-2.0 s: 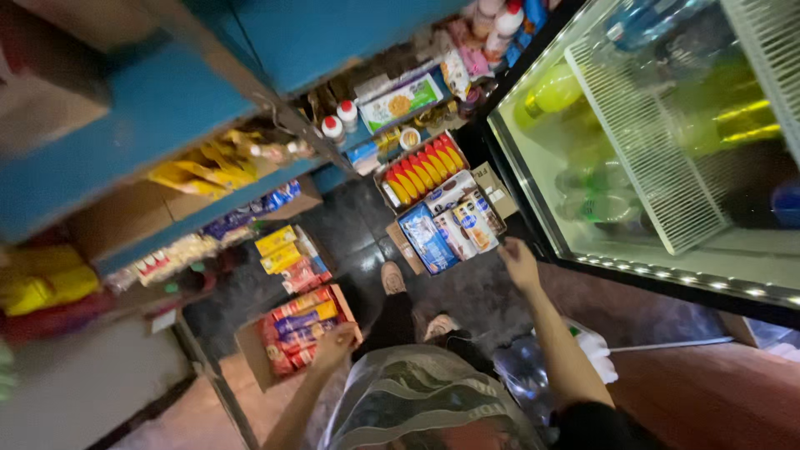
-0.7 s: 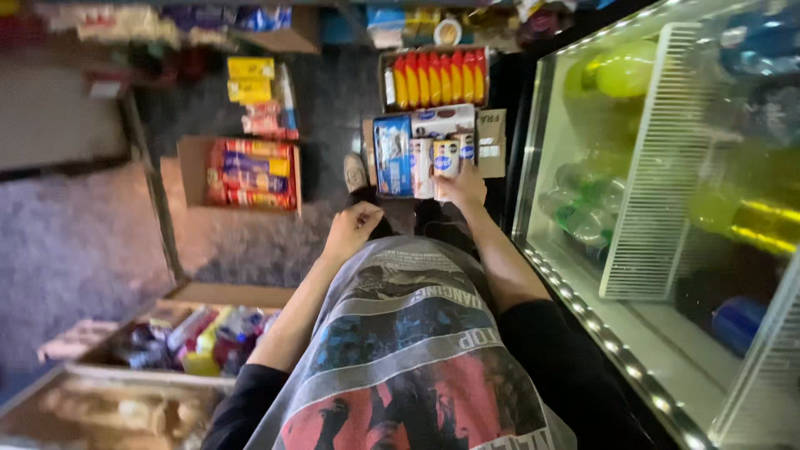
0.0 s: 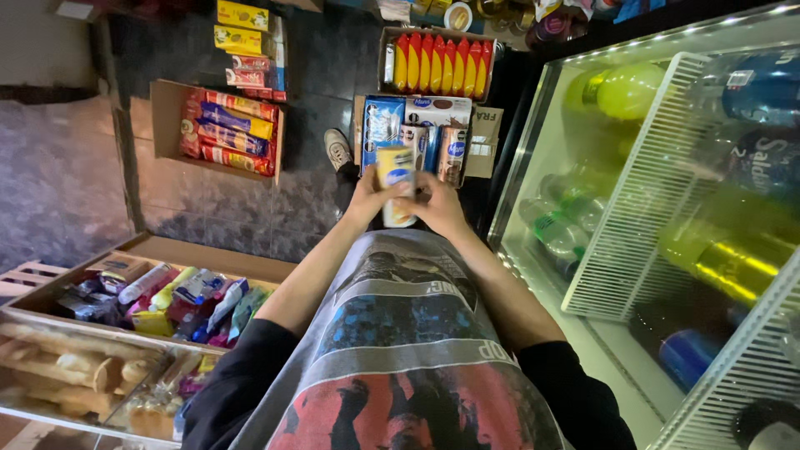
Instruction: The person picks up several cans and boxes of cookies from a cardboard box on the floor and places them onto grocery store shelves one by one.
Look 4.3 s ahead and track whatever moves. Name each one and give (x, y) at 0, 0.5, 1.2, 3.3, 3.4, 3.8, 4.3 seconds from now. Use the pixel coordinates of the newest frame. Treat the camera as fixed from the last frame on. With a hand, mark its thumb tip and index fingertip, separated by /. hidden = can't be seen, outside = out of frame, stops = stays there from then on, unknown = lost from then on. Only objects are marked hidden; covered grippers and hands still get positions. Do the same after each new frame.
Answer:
yellow Maná cookie pack: (396, 185) (344, 214) (338, 199) outside outside outside outside
brown and white Maná cookie pack: (414, 144) (412, 154) (422, 160) hidden (342, 76) (309, 48) outside
left hand: (410, 184)/(386, 158) (367, 202)/(352, 200) (361, 183)/(350, 181) outside outside outside outside
right hand: (395, 199)/(418, 177) (404, 162)/(423, 155) (404, 176)/(432, 172) unknown

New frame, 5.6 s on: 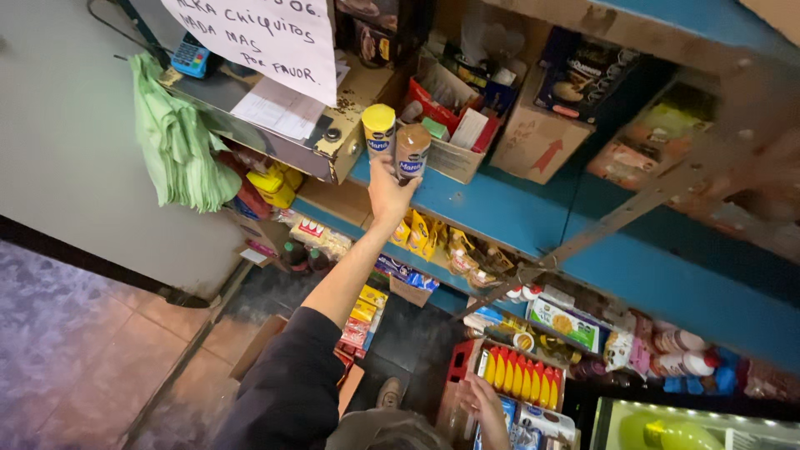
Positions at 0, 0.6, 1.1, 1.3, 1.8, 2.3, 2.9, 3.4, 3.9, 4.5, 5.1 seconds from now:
brown and white Maná cookie pack: hidden outside outside outside outside outside outside (564, 412) (497, 342) (475, 292) (445, 175)
brown and white Maná cookie pack: (548, 423) (548, 423) (548, 423) (548, 423) (550, 428) (551, 443) outside (468, 405) (437, 342) (408, 314) (389, 327)
left hand: (421, 176)/(391, 158) (412, 201)/(393, 187) (485, 399)/(488, 391) outside/(502, 446) (522, 440)/(532, 413) (524, 425)/(530, 418) outside/(527, 426) (453, 380)/(484, 366) (438, 341)/(435, 318) (416, 315)/(409, 291) (397, 324)/(392, 303)
right hand: (472, 380)/(467, 373) (484, 430)/(480, 418) outside outside outside outside outside (537, 422)/(563, 415) (485, 358)/(506, 344) (446, 312)/(481, 281) (423, 193)/(462, 174)

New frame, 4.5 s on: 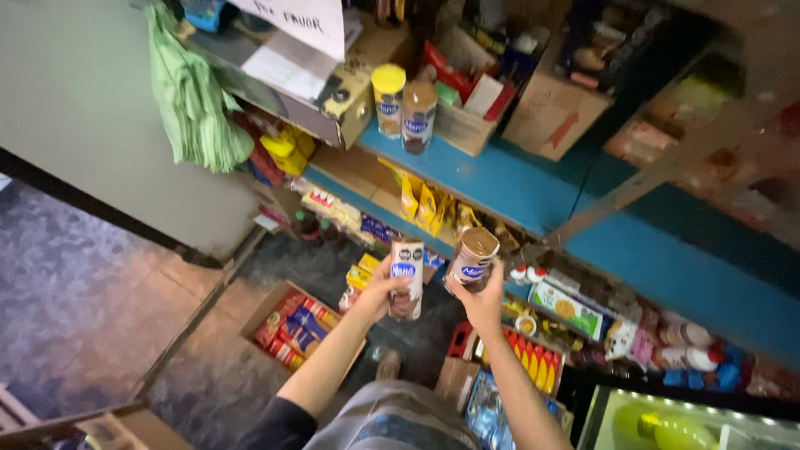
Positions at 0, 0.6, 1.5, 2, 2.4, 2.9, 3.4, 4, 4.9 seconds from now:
brown and white Maná cookie pack: (472, 260) (450, 139) (442, 131) stops
brown and white Maná cookie pack: (405, 279) (384, 289) (378, 278) (402, 263) (458, 204) (471, 145) stops
left hand: (413, 280)/(409, 257) (393, 287)/(391, 267) (393, 276)/(387, 259) (416, 263)/(405, 247) (402, 270)/(400, 254) (388, 320)/(392, 313) (407, 331)/(411, 323) (454, 403)/(450, 398) (474, 430)/(475, 423)
right hand: (443, 278)/(480, 251) (428, 158)/(469, 141) (436, 169)/(470, 156) (402, 287)/(414, 260) (431, 231)/(464, 205) (454, 167)/(487, 145) (471, 232)/(493, 222) (484, 442)/(496, 439) (491, 441)/(501, 443)

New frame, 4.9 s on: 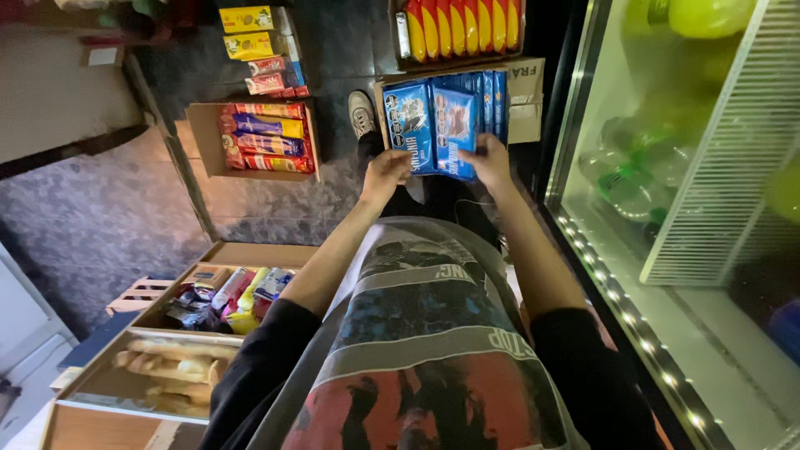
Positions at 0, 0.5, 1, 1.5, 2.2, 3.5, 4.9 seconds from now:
blue Sinfonia cookie packet: (455, 132) (396, 157) (332, 155) (329, 150) (366, 120) (319, 71) (274, 126)
blue Sinfonia cookie packet: (408, 126) (408, 126) (429, 131) (427, 136) (428, 132) (354, 64) (297, 121)
blue Sinfonia cookie packet: hidden hidden hidden hidden (401, 136) (353, 124) outside
left hand: (410, 164)/(412, 154) (401, 160)/(394, 148) (346, 156)/(336, 148) (341, 153)/(333, 143) (373, 122)/(369, 107) (329, 56)/(335, 30) (270, 119)/(287, 87)
right hand: (452, 151)/(469, 143) (418, 161)/(420, 156) (420, 133)/(446, 137) (419, 136)/(439, 130) (413, 136)/(431, 128) (470, 32)/outside outside

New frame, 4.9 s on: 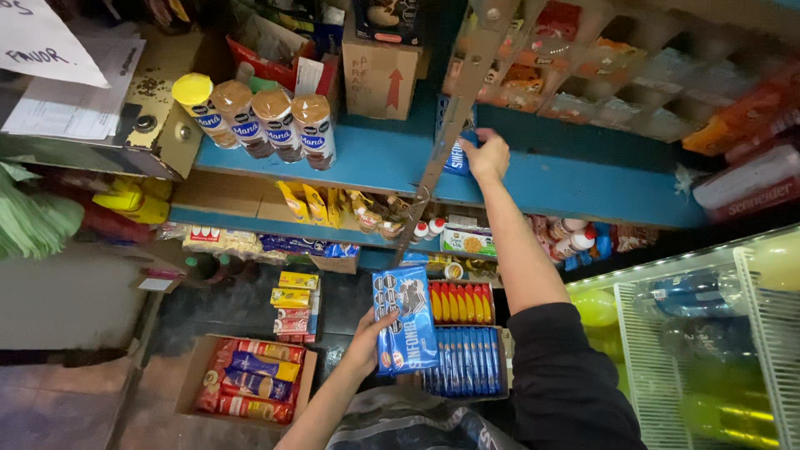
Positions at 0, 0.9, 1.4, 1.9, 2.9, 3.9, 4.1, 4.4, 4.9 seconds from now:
blue Sinfonia cookie packet: (386, 324) (413, 321) (417, 323) (406, 325) (408, 323) (483, 234) (499, 173) (479, 143) (473, 142)
blue Sinfonia cookie packet: (411, 319) (478, 306) (540, 226) (505, 144) (539, 130) stops
blue Sinfonia cookie packet: (455, 135) (474, 136) (474, 136) (474, 136) (474, 136) (474, 136) (474, 136) (474, 136) hidden
left hand: (397, 315)/(398, 304) (433, 308)/(428, 302) (419, 308)/(418, 303) (404, 311)/(407, 308) (409, 311)/(407, 304) (381, 331)/(378, 326) (361, 346)/(359, 343) (357, 341)/(357, 339) (344, 343)/(345, 338)
right hand: (462, 139)/(477, 132) (449, 318)/(452, 314) (522, 233)/(529, 224) (510, 135)/(521, 131) (481, 214)/(483, 215) (489, 247)/(497, 240) (512, 183)/(513, 178) (492, 130)/(494, 131) (477, 132)/(493, 133)

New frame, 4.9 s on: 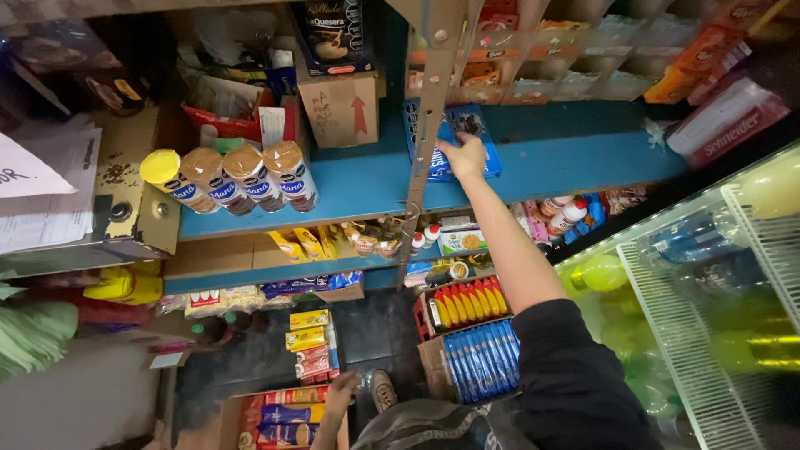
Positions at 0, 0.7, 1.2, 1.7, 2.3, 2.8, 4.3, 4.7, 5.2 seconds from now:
blue Sinfonia cookie packet: (435, 148) (438, 138) (423, 175) hidden hidden hidden hidden hidden hidden
bunch of blue Sinfonia cookie packets: (495, 357) (495, 357) (495, 357) (495, 357) (495, 357) (492, 350) (495, 350) (468, 372) (458, 379)
left hand: (360, 374)/(359, 368) (364, 372)/(363, 368) (415, 372)/(411, 369) (474, 377)/(467, 375) (492, 376)/(485, 373) (494, 371)/(488, 370) (514, 358)/(487, 363) (456, 360)/(471, 366) (444, 367)/(459, 375)
right hand: (436, 139)/(452, 135) (429, 159)/(428, 137) (499, 310)/(501, 305) (521, 391)/(520, 386) (495, 383)/(500, 374) (488, 375)/(502, 371) (501, 389)/(520, 386) (510, 380)/(513, 382) (492, 378)/(495, 369)

